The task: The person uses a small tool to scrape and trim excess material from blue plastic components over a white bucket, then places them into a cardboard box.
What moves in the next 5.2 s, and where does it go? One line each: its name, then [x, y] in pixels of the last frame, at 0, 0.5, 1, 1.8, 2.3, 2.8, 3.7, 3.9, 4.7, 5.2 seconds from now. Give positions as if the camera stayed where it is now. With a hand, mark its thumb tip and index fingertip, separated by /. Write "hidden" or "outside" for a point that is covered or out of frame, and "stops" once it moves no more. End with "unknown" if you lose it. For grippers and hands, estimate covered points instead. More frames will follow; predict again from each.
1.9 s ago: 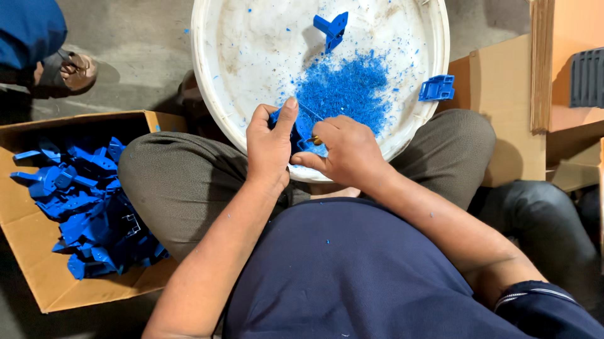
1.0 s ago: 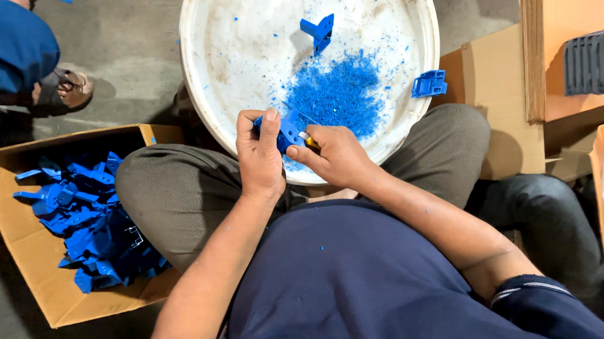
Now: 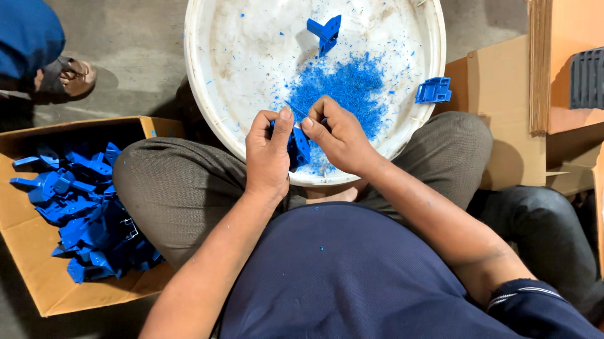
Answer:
blue plastic component: [295, 144] [289, 141] [293, 142] [290, 135] [302, 145] [298, 154] [298, 152] [300, 150] [302, 149] [306, 151]
yellow-handled knife: [319, 123] [321, 151] [317, 145] [320, 144] [325, 134] [318, 142] [319, 156] [321, 159] [330, 136] [330, 138]
left hand: [285, 113]/[288, 127] [275, 108]/[281, 123] [283, 108]/[285, 120] [277, 112]/[274, 114] [296, 119]/[293, 124] [294, 127]/[289, 133] [295, 122]/[289, 131] [296, 120]/[288, 127] [292, 117]/[298, 133] [297, 120]/[301, 136]
right hand: [305, 123]/[315, 126] [305, 176]/[317, 150] [296, 168]/[313, 144] [302, 161]/[317, 157] [311, 145]/[317, 139] [301, 186]/[316, 147] [299, 180]/[328, 161] [300, 175]/[330, 163] [310, 165]/[326, 140] [309, 166]/[326, 142]

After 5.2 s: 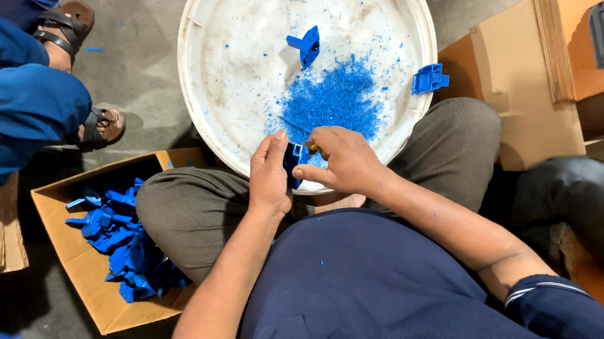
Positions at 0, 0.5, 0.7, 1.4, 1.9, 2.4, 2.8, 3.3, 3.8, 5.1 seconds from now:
blue plastic component: [293, 162] [293, 164] [294, 163] [287, 156] [289, 155] [278, 145] [280, 145] [279, 144] [280, 164] [282, 163]
yellow-handled knife: [313, 147] [310, 149] [310, 155] [307, 149] [308, 158] [307, 147] [307, 150] [309, 156] [305, 151] [299, 156]
left hand: [279, 134]/[286, 149] [282, 134]/[289, 151] [285, 134]/[292, 152] [267, 137]/[278, 153] [271, 136]/[279, 151] [273, 142]/[271, 143] [278, 155]/[272, 147] [277, 155]/[273, 148] [264, 136]/[272, 148] [275, 136]/[276, 153]
right hand: [295, 177]/[313, 150] [295, 174]/[313, 154] [294, 174]/[314, 160] [289, 173]/[312, 152] [291, 172]/[315, 163] [290, 171]/[310, 155] [286, 171]/[313, 159] [287, 168]/[319, 164] [290, 195]/[302, 153] [283, 195]/[303, 160]

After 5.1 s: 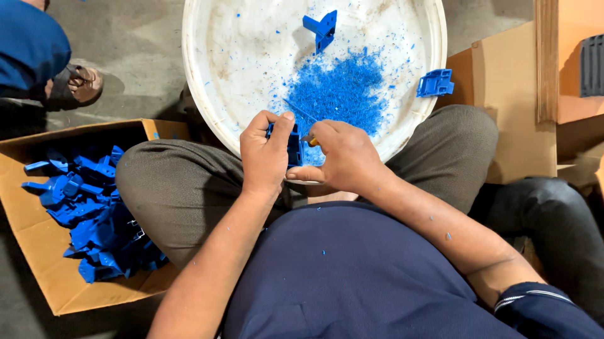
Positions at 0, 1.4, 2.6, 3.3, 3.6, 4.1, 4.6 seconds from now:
blue plastic component: [292, 145] [292, 145] [292, 133] [291, 129] [288, 138] stops
left hand: [289, 115]/[287, 134] [289, 111]/[287, 132] [266, 114]/[276, 116] [275, 112]/[274, 115] [279, 110]/[276, 124] [281, 110]/[277, 125] [288, 111]/[280, 127]
right hand: [291, 179]/[315, 145] [289, 182]/[316, 149] [298, 153]/[324, 149] [300, 158]/[316, 145] [296, 164]/[312, 132] [295, 165]/[316, 137] [296, 164]/[316, 145]

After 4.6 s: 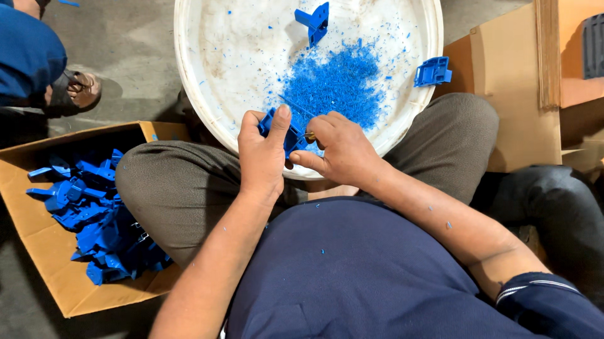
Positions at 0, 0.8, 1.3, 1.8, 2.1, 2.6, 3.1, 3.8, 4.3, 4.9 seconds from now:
blue plastic component: [287, 136] [287, 141] [295, 145] [300, 144] [305, 143] [301, 129] [295, 131] [299, 138] [300, 138] [311, 136]
yellow-handled knife: [311, 136] [312, 139] [319, 150] [339, 143] [340, 136] [337, 124] [334, 134] [325, 146] [331, 126] [334, 122]
left hand: [282, 109]/[275, 125] [286, 113]/[276, 127] [297, 115]/[284, 129] [306, 110]/[297, 123] [318, 113]/[307, 125] [301, 96]/[294, 108] [295, 97]/[288, 106] [301, 105]/[290, 115] [295, 110]/[294, 112] [303, 106]/[300, 110]
right hand: [293, 162]/[313, 142] [292, 171]/[311, 137] [296, 177]/[327, 153] [325, 156]/[313, 144] [328, 148]/[324, 147] [320, 145]/[320, 125] [308, 162]/[327, 132] [303, 166]/[332, 148] [313, 156]/[321, 130] [319, 138]/[318, 125]

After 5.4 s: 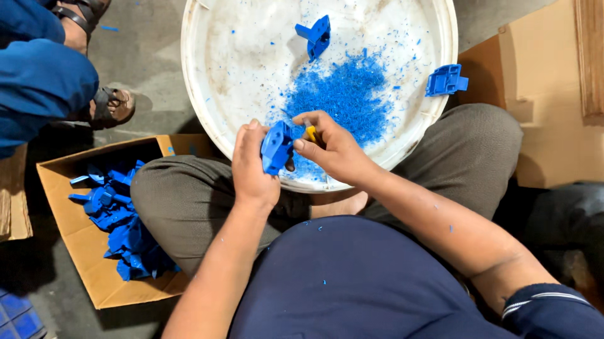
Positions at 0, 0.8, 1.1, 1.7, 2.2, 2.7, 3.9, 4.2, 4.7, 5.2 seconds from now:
yellow-handled knife: [311, 133] [295, 159] [290, 167] [296, 149] [295, 148] [306, 148] [292, 163] [292, 168] [289, 167] [293, 164]
left hand: [251, 127]/[268, 134] [260, 137]/[255, 142] [256, 138]/[251, 144] [254, 135]/[250, 143] [256, 134]/[256, 138] [255, 133]/[252, 135] [264, 134]/[258, 136] [265, 133]/[258, 139] [264, 133]/[260, 139] [259, 135]/[255, 141]
right hand: [298, 145]/[296, 125] [302, 170]/[297, 164] [303, 175]/[289, 173] [307, 163]/[299, 150] [305, 162]/[297, 149] [314, 159]/[307, 147] [298, 172]/[296, 168] [298, 179]/[298, 177] [301, 180]/[293, 170] [302, 176]/[300, 164]

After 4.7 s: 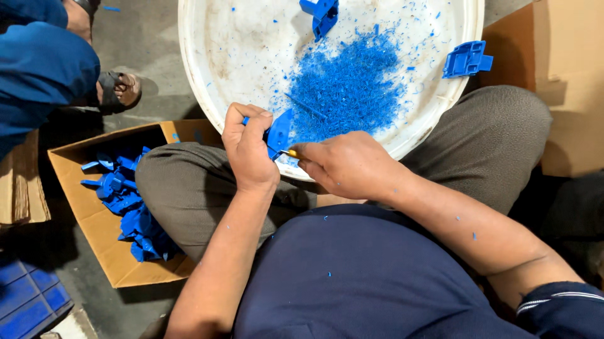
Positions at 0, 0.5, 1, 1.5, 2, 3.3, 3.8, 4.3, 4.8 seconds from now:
blue plastic component: [278, 134] [275, 135] [277, 140] [280, 126] [272, 135] [272, 149] stops
yellow-handled knife: [293, 153] [296, 149] [298, 157] [318, 132] [314, 120] [297, 155] [294, 153] [296, 141] [298, 148]
left hand: [265, 116]/[261, 123] [260, 118]/[256, 125] [265, 124]/[257, 128] [260, 115]/[261, 116] [290, 166]/[278, 116] [298, 177]/[289, 136] [303, 175]/[290, 135] [310, 152]/[284, 127] [316, 153]/[283, 129]
right hand: [305, 167]/[297, 155] [306, 162]/[304, 149] [304, 172]/[311, 166] [312, 145]/[316, 148] [320, 130]/[310, 117] [307, 162]/[304, 146] [306, 161]/[303, 144] [313, 151]/[306, 133] [314, 155]/[305, 138]

